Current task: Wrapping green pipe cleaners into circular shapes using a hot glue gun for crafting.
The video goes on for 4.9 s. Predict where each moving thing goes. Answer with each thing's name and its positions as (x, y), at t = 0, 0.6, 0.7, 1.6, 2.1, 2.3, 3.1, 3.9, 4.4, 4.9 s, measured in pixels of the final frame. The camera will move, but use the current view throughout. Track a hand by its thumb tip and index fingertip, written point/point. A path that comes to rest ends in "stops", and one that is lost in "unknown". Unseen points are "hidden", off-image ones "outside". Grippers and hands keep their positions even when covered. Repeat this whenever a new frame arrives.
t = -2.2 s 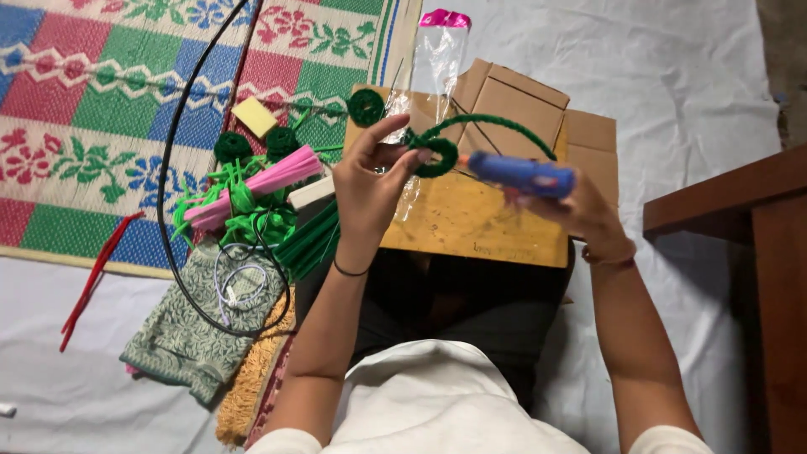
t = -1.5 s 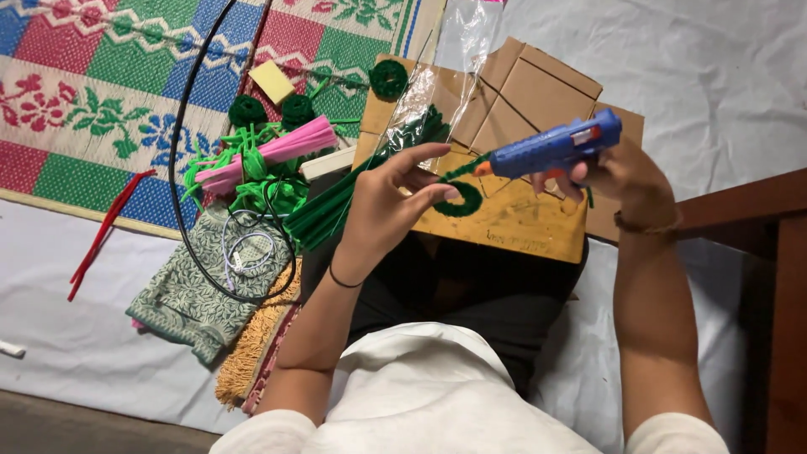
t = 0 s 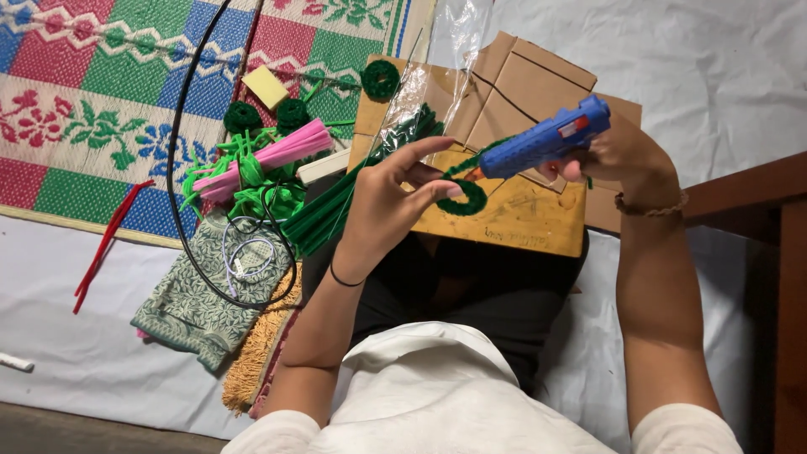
dark green pipe cleaner ring with tail: (463, 194) (458, 183) (456, 182) (452, 156) (464, 163) (466, 166) (475, 156) (469, 144) (457, 135) (446, 126)
blue hot glue gun: (546, 141) (554, 137) (555, 137) (500, 159) (496, 158) (497, 165) stops
left hand: (459, 194)/(450, 141) (452, 183)/(439, 129) (451, 182)/(438, 130) (442, 151)/(424, 106) (451, 161)/(439, 119) (453, 165)/(441, 123) (462, 166)/(437, 117) (454, 146)/(423, 119) (447, 137)/(421, 122) (414, 131)/(394, 122)
right hand: (553, 175)/(565, 164) (571, 171)/(567, 153) (590, 174)/(571, 162) (500, 185)/(509, 151) (507, 182)/(512, 145) (498, 175)/(505, 144) (632, 102)/(617, 96) (617, 120)/(607, 112) (604, 135)/(592, 124) (571, 149)/(564, 137)

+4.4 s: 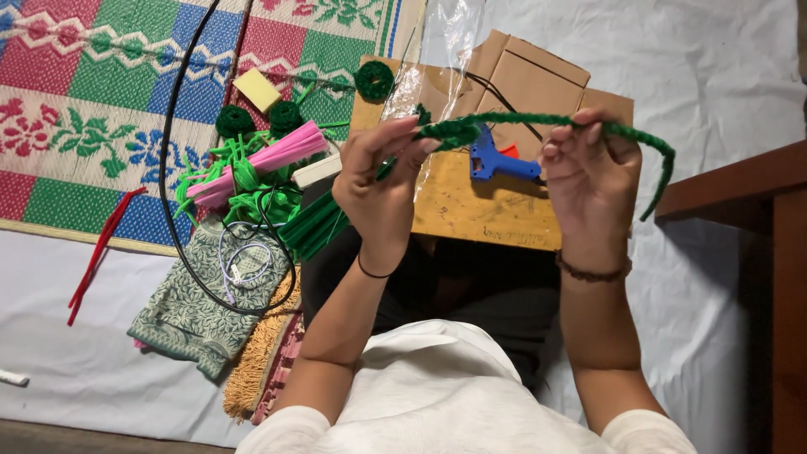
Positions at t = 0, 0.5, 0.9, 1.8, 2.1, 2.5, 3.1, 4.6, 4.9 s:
dark green pipe cleaner ring with tail: (451, 132) (441, 124) (440, 120) (444, 113) (448, 113) (451, 109) (452, 97) (480, 135) (486, 135)
left hand: (442, 134)/(416, 120) (409, 129)/(389, 121) (407, 125)/(389, 114) (411, 120)/(394, 115) (415, 122)/(398, 115) (419, 132)/(405, 123) (418, 118)/(405, 113) (458, 151)/(445, 135) (464, 153)/(457, 136)
right hand: (595, 131)/(583, 120) (564, 145)/(556, 133) (572, 145)/(567, 129) (551, 158)/(545, 139) (545, 153)/(538, 135) (519, 139)/(516, 126) (521, 126)/(505, 114) (498, 141)/(508, 121) (504, 135)/(506, 126)

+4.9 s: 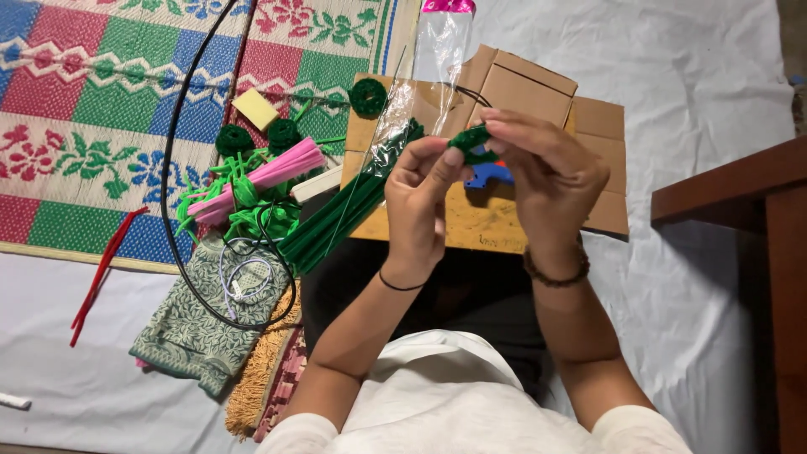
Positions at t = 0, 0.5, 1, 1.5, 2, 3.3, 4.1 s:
dark green pipe cleaner ring with tail: (473, 143) (477, 156) (485, 156) (481, 158) (478, 170) (478, 176) (471, 174)
left hand: (453, 160)/(447, 144) (465, 159)/(452, 150) (436, 160)/(430, 123) (456, 159)/(455, 127) (470, 166)/(462, 150) (473, 167)/(462, 153) (463, 175)/(455, 138)
right hand: (490, 142)/(490, 133) (484, 149)/(481, 146) (499, 143)/(495, 143) (494, 147)/(490, 142) (493, 153)/(480, 155) (487, 156)/(471, 159) (479, 159)/(464, 155)

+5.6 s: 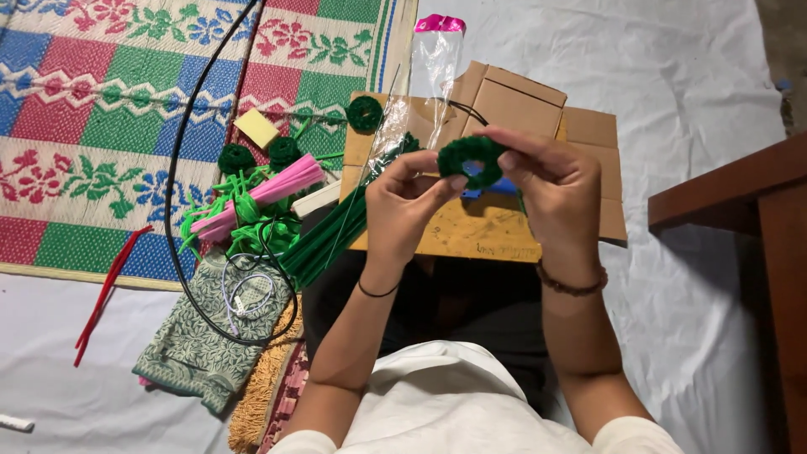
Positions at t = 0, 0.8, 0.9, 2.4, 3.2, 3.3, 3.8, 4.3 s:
dark green pipe cleaner ring with tail: (473, 161) (476, 158) (475, 158) (472, 166) (463, 162) (462, 163) (462, 164) (454, 165)
left hand: (462, 183)/(443, 160) (465, 179)/(445, 158) (465, 179)/(444, 159) (455, 172)/(445, 148) (443, 166)/(441, 149) (442, 166)/(439, 150) (446, 173)/(441, 158) (442, 172)/(434, 157)
right hand: (495, 156)/(494, 129) (504, 136)/(499, 121) (501, 135)/(497, 122) (489, 166)/(500, 144) (525, 219)/(523, 213) (500, 209)/(492, 207) (486, 205)/(495, 161) (498, 218)/(486, 187)

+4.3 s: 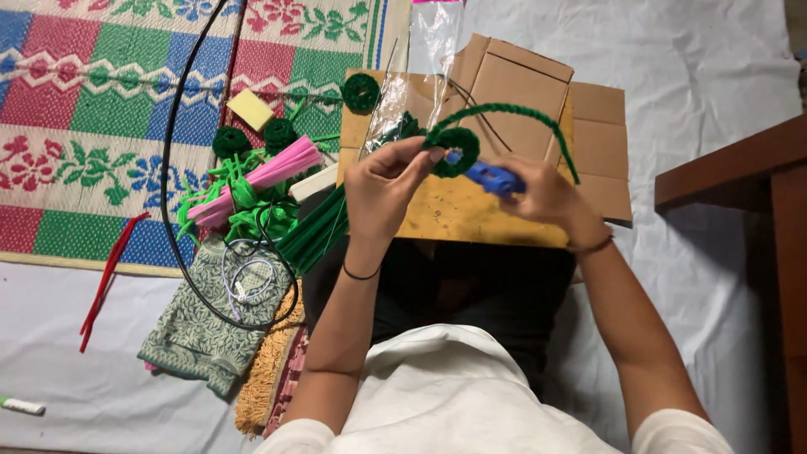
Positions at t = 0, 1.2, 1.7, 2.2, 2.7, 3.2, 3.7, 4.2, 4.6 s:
dark green pipe cleaner ring with tail: (453, 149) (431, 132) (431, 129) (432, 132) (433, 135) (431, 136) (432, 136) (426, 137) (439, 149)
blue hot glue gun: (492, 178) (517, 106) (512, 109) (512, 112) (517, 112) (515, 114) (518, 112) (503, 141) (484, 162)
left hand: (440, 156)/(432, 140) (421, 143)/(414, 127) (422, 143)/(415, 127) (423, 146)/(417, 129) (423, 148)/(417, 132) (423, 148)/(417, 133) (423, 148)/(417, 134) (414, 150)/(407, 129) (424, 154)/(424, 141)
right hand: (498, 202)/(486, 171) (545, 141)/(520, 121) (534, 147)/(515, 120) (529, 150)/(518, 133) (522, 144)/(523, 135) (526, 150)/(523, 138) (516, 141)/(525, 137) (520, 176)/(515, 150) (497, 187)/(502, 155)

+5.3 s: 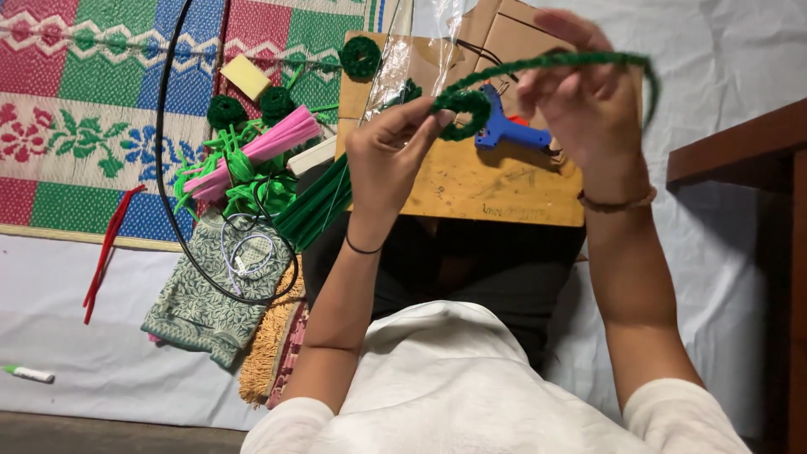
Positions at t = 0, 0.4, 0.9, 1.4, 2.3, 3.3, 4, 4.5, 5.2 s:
dark green pipe cleaner ring with tail: (463, 112) (470, 113) (475, 118) (473, 116) (470, 110) (466, 111) (474, 101) stops
right hand: (568, 85)/(544, 15) (525, 65)/(516, 45) (536, 37)/(526, 37) (547, 35)/(539, 31) (553, 42)/(544, 37) (553, 60)/(543, 52) (562, 77)/(550, 64) (556, 110)/(571, 83) (523, 125)/(545, 109)

